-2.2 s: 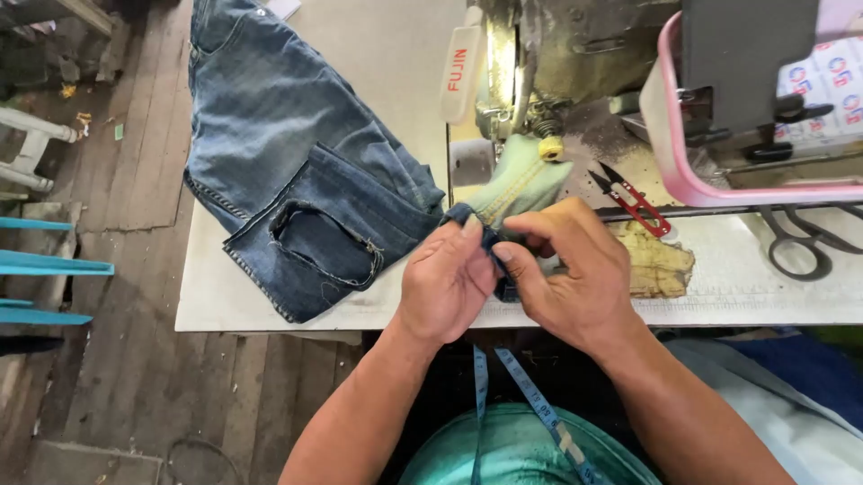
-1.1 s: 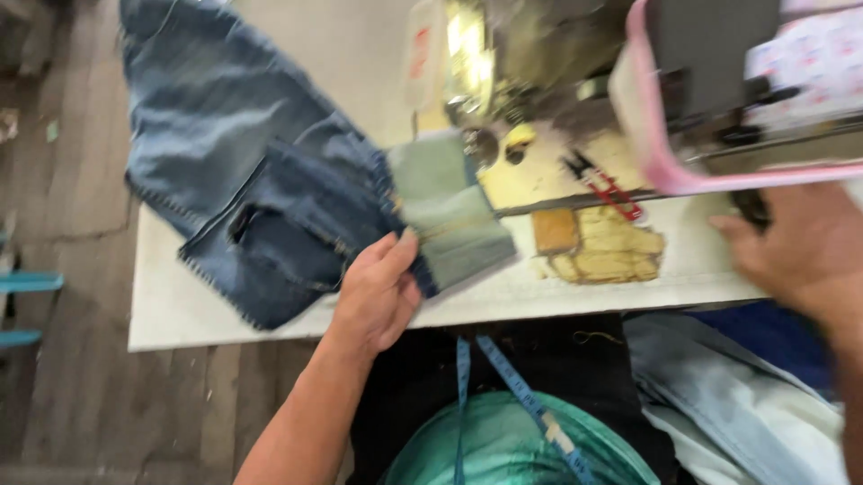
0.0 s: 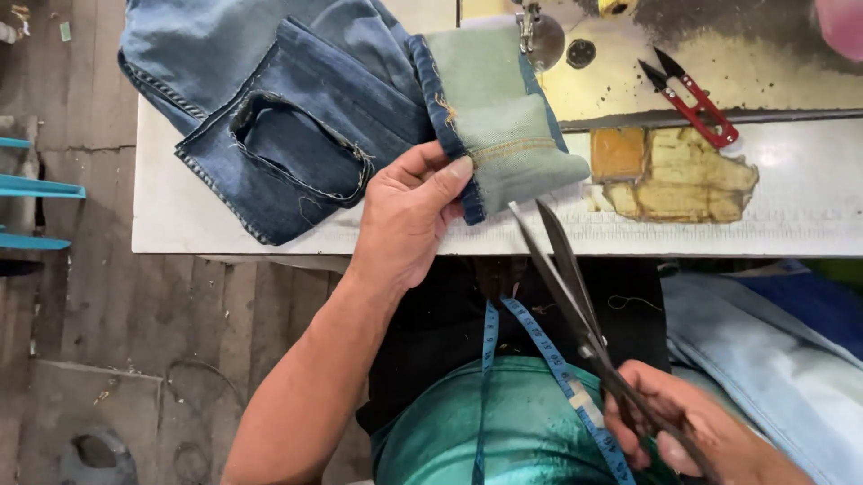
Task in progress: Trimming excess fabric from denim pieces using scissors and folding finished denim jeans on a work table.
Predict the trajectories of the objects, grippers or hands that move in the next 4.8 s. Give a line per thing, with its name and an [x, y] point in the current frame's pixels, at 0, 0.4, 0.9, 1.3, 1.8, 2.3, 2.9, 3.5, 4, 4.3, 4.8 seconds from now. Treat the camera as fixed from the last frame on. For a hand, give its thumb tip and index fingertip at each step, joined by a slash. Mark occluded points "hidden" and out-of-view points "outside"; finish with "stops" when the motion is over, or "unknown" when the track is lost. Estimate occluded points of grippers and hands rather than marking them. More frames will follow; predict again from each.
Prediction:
large black tailor's scissors: [593, 344] [576, 341] [563, 331] [558, 323] [551, 320] [570, 323] [572, 327] [544, 312] stops
dark blue denim hem strip: [448, 132] [459, 135] [457, 148] [455, 148] [454, 148] [442, 131] [455, 143] [472, 176] [483, 181] [487, 177] [482, 183]
pale inside-out denim piece: [502, 119] [511, 116] [507, 110] [500, 106] [498, 109] [495, 96] [517, 130] [522, 147] stops
left hand: [468, 166]/[469, 144] [485, 189]/[478, 160] [493, 209]/[479, 191] [496, 209]/[480, 198] [496, 212]/[479, 201] [473, 182]/[462, 167] [469, 174]/[467, 175] [481, 210]/[487, 172] [494, 217]/[499, 179] [489, 188]/[492, 164] [486, 202]/[484, 180]
right hand: [644, 414]/[617, 420] [623, 404]/[595, 414] [581, 420]/[570, 410] [569, 406]/[568, 404] [553, 414]/[566, 396] [583, 401]/[592, 399] [606, 401]/[597, 381] [547, 399]/[561, 379] [543, 403]/[559, 384] [538, 396]/[561, 380] [529, 398]/[565, 387]

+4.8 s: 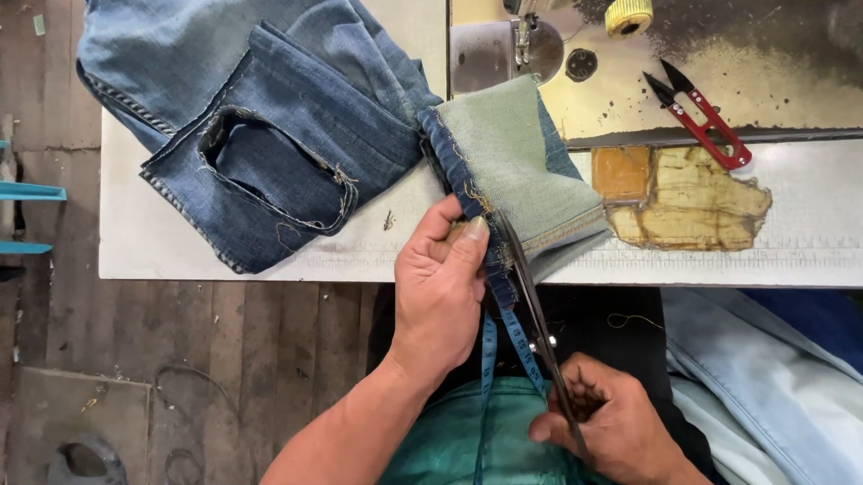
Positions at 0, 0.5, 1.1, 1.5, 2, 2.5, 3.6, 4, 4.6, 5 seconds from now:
large black tailor's scissors: [543, 342] [550, 347] [541, 330] [535, 328] [532, 319] [524, 314] [524, 305] [533, 324] [512, 319] [505, 321]
dark blue denim hem strip: [475, 205] [474, 206] [475, 219] [470, 222] [471, 220] [470, 225] [469, 222] [423, 159] [421, 204] [413, 205]
pale inside-out denim piece: [520, 168] [522, 171] [524, 183] [520, 185] [520, 177] [518, 179] [519, 172] [468, 129] [470, 163] [459, 162]
left hand: [479, 226]/[476, 200] [477, 232]/[477, 207] [488, 246]/[490, 219] [450, 183]/[429, 164] [453, 164]/[458, 133] [451, 176]/[460, 145] [431, 138]/[441, 130] [438, 178]/[448, 164] [447, 220]/[457, 195] [402, 184]/[418, 165]
right hand: [527, 425]/[564, 413] [548, 438]/[579, 423] [534, 416]/[561, 402] [529, 413]/[563, 402] [528, 414]/[550, 388] [512, 400]/[553, 389] [512, 385]/[558, 377] [549, 424]/[565, 392] [513, 408]/[547, 388] [506, 402]/[552, 385]

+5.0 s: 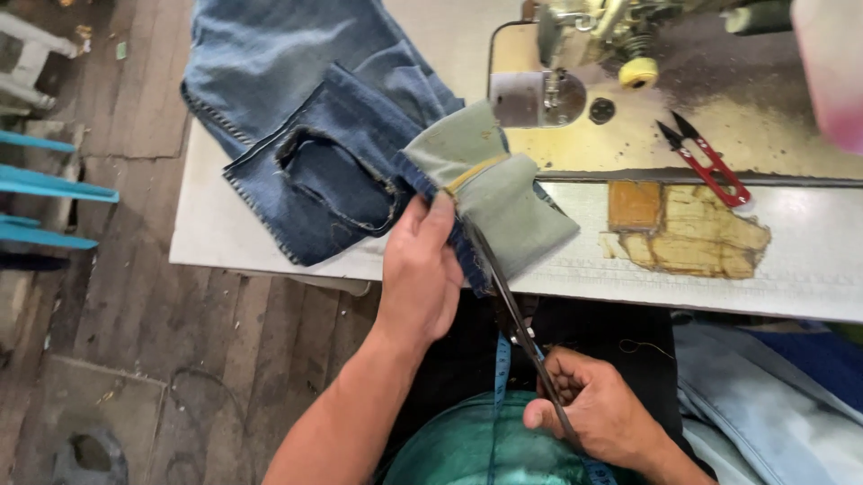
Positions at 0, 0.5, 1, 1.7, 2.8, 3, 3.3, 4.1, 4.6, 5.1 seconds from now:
large black tailor's scissors: [522, 335] [523, 335] [520, 333] [515, 321] [511, 325] [510, 322] [510, 325] [542, 321] [534, 338] [519, 324]
dark blue denim hem strip: [450, 218] [454, 224] [451, 225] [455, 232] [455, 241] [454, 242] [455, 243] [455, 173] [444, 198] [431, 195]
pale inside-out denim piece: [494, 185] [493, 188] [491, 187] [497, 195] [499, 202] [498, 203] [499, 204] [502, 123] [488, 168] [482, 160]
left hand: [444, 199]/[458, 185] [450, 215]/[463, 194] [450, 217]/[463, 196] [455, 223]/[469, 228] [446, 218]/[461, 200] [448, 223]/[467, 205] [450, 225]/[468, 203] [462, 177]/[459, 168] [456, 212]/[472, 199] [447, 217]/[445, 226]
right hand: [518, 410]/[563, 400] [529, 419]/[553, 404] [517, 410]/[560, 400] [520, 402]/[544, 387] [514, 403]/[539, 389] [510, 403]/[541, 386] [503, 398]/[549, 388] [544, 408]/[569, 391] [545, 417]/[561, 401] [513, 404]/[556, 393]

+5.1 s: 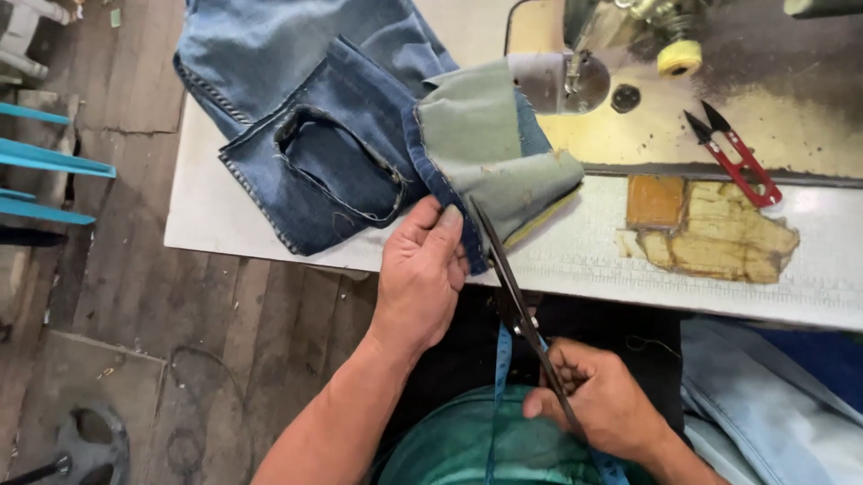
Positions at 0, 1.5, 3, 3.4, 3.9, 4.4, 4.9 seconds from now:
dark blue denim hem strip: [441, 191] [455, 214] [466, 227] [473, 237] [473, 234] [475, 241] [476, 241]
pale inside-out denim piece: [496, 155] [506, 175] [516, 186] [517, 191] [518, 186] [522, 196] [522, 195]
left hand: [457, 215]/[454, 225] [456, 208]/[468, 195] [457, 196]/[456, 169] [466, 207]/[481, 185] [469, 211]/[483, 197] [478, 228]/[492, 229] [478, 225]/[494, 203]
right hand: [518, 407]/[563, 398] [515, 407]/[553, 393] [526, 409]/[550, 394] [518, 406]/[545, 391] [518, 408]/[550, 393] [517, 400]/[544, 387] [516, 405]/[543, 387]

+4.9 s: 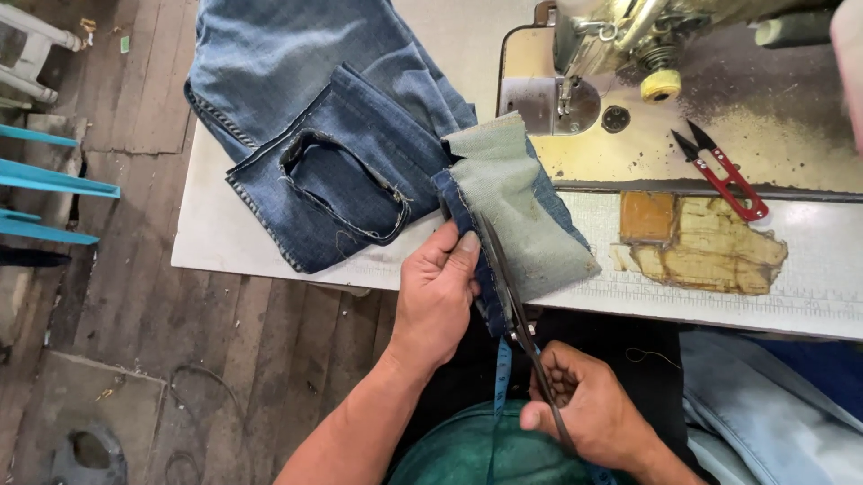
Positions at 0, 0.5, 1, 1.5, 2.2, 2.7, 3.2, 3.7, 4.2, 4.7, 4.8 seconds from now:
dark blue denim hem strip: [475, 253] [472, 253] [458, 185] [457, 208] [455, 209] [467, 224] [465, 222] [468, 225] [466, 234] stops
pale inside-out denim piece: [518, 209] [518, 207] [519, 149] [512, 188] [510, 187] [521, 195] [519, 193] [522, 197] [523, 206] stops
left hand: [476, 238]/[491, 216] [459, 212]/[454, 192] [462, 182]/[469, 146] [469, 229]/[480, 199] [450, 199]/[452, 175] [463, 215]/[468, 188] [466, 216]/[472, 181] [456, 213]/[468, 193] [452, 203]/[461, 175] stops
right hand: [517, 415]/[544, 397] [515, 405]/[555, 398] [526, 419]/[556, 397] [522, 412]/[547, 398] [510, 411]/[549, 398] [516, 409]/[540, 395] [512, 405]/[539, 389] [505, 399]/[552, 386] [513, 405]/[540, 389] [506, 400]/[548, 391] [506, 402]/[548, 390]

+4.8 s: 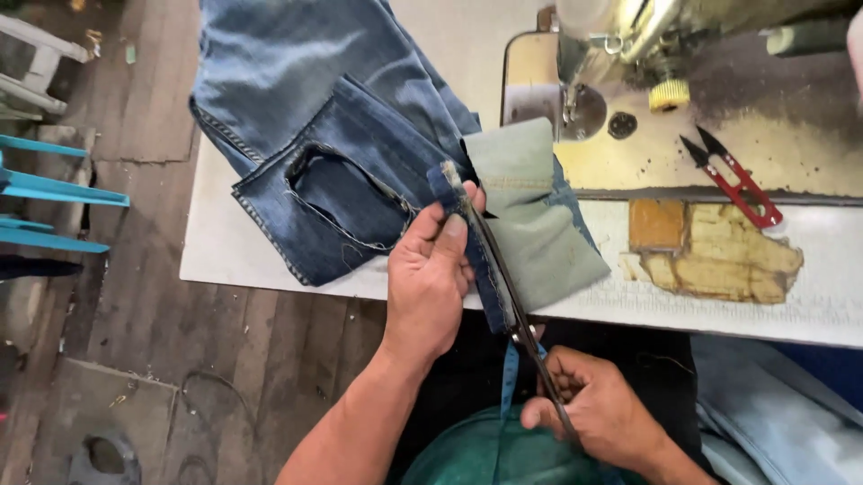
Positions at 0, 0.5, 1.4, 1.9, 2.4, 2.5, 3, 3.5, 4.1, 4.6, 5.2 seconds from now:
large black tailor's scissors: [525, 333] [523, 330] [525, 336] [530, 347] [511, 337] [514, 334] [518, 339] [509, 331] [672, 349] outside outside
dark blue denim hem strip: [476, 248] [477, 250] [481, 263] [482, 273] [465, 270] [466, 268] [467, 264] [466, 267] [440, 261] [502, 227] [545, 288]
pale inside-out denim piece: [533, 216] [533, 216] [533, 216] [533, 216] [533, 216] [533, 216] [533, 216] [533, 216] [533, 216] [558, 266] [632, 304]
left hand: [459, 216]/[473, 186] [462, 226]/[477, 196] [472, 241]/[490, 217] [473, 252]/[482, 246] [454, 226]/[469, 207] [448, 222]/[471, 208] [438, 223]/[457, 196] [441, 231]/[464, 204] [415, 214]/[427, 204] [525, 259]/[536, 247] [555, 248]/[563, 249]
right hand: [517, 410]/[559, 398] [512, 410]/[557, 396] [517, 399]/[558, 394] [529, 419]/[556, 400] [511, 412]/[540, 390] [514, 409]/[539, 389] [515, 414]/[543, 394] [496, 403]/[542, 388] [663, 464]/[683, 424] outside [679, 353]/[665, 335]

